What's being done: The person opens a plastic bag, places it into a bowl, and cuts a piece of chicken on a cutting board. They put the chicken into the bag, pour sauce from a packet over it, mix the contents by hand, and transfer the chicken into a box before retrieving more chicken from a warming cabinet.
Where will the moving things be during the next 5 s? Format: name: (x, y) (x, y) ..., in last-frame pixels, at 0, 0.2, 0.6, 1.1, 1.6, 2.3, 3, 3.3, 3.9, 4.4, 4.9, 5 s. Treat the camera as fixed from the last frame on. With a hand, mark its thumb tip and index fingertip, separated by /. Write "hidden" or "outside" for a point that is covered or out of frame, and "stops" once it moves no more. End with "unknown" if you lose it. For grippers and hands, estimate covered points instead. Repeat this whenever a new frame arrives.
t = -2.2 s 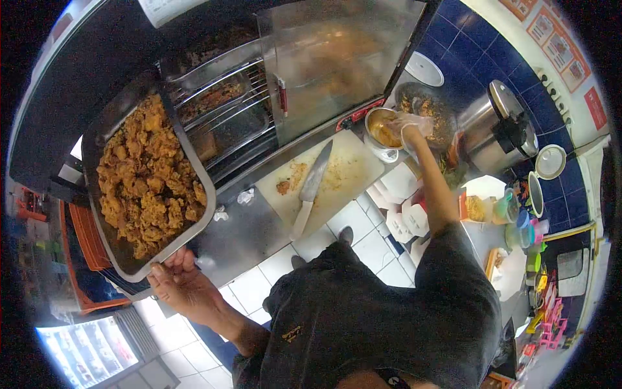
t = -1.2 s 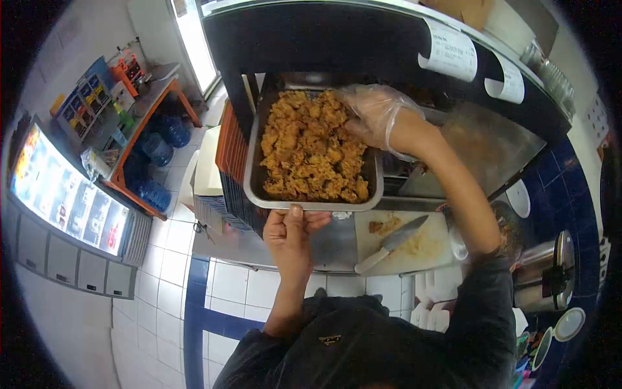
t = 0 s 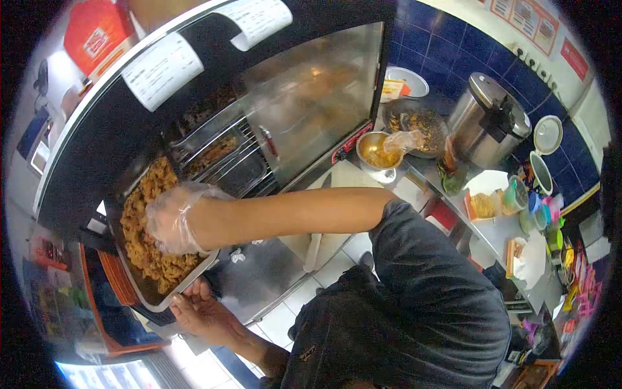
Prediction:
metal tray of fried chicken: (155, 231) (155, 227) (151, 224) (152, 225) (164, 225) (162, 224) (146, 219) (147, 229) (144, 205) (138, 178) stops
left hand: (174, 293)/(178, 285) (174, 294)/(181, 283) (169, 294)/(179, 280) (171, 296)/(176, 280) (171, 295)/(173, 280) (171, 294)/(173, 281) (170, 294)/(178, 278) (176, 296)/(182, 282) (140, 244)/(146, 235) (126, 205)/(132, 193) (272, 248)/(268, 235) (286, 252)/(283, 240)
right hand: (174, 239)/(175, 227) (175, 234)/(174, 224) (201, 251)/(191, 240) (197, 244)/(195, 233) (380, 143)/(382, 141) (373, 138)/(376, 138) (174, 251)/(166, 242) (173, 246)/(170, 234) (243, 240)/(240, 228) (285, 222)/(278, 210) (294, 227)/(284, 239) (299, 233)/(289, 245)

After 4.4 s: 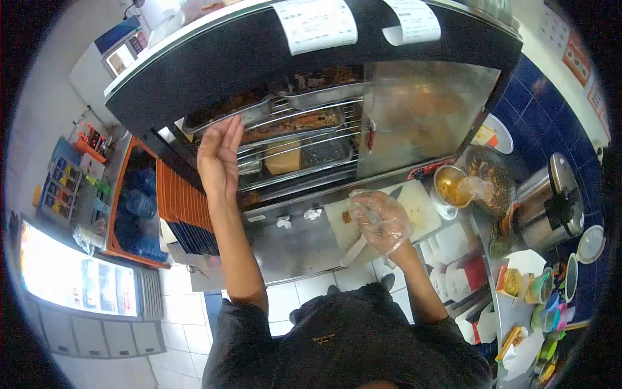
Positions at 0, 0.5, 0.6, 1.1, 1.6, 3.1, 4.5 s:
left hand: (211, 128)/(221, 120) (329, 229)/(331, 216) (338, 239)/(340, 227) (351, 248)/(349, 250) (354, 223)/(352, 223) (376, 242)/(369, 235) (419, 318)/(432, 310)
right hand: (359, 212)/(358, 198) (360, 220)/(343, 226) (359, 227)/(343, 234) (377, 245)/(358, 251) (383, 236)/(366, 237) (418, 227)/(406, 232) (414, 329)/(413, 311)

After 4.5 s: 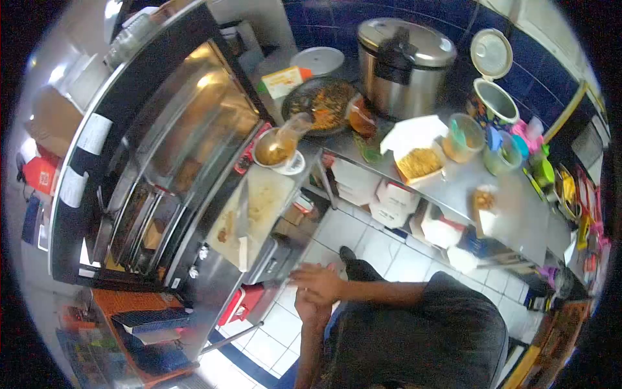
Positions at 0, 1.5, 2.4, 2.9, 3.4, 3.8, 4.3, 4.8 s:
left hand: (295, 279)/(314, 262) (289, 213)/(295, 202) (234, 275)/(251, 261) (207, 277)/(184, 253) (186, 298)/(168, 259) (185, 286)/(166, 256) (210, 292)/(185, 253) (214, 289)/(191, 253)
right hand: (303, 290)/(289, 276) (283, 229)/(271, 221) (246, 257)/(254, 273) (199, 238)/(191, 226) (180, 255)/(170, 227) (183, 261)/(173, 227) (196, 272)/(183, 244) (201, 269)/(192, 245)

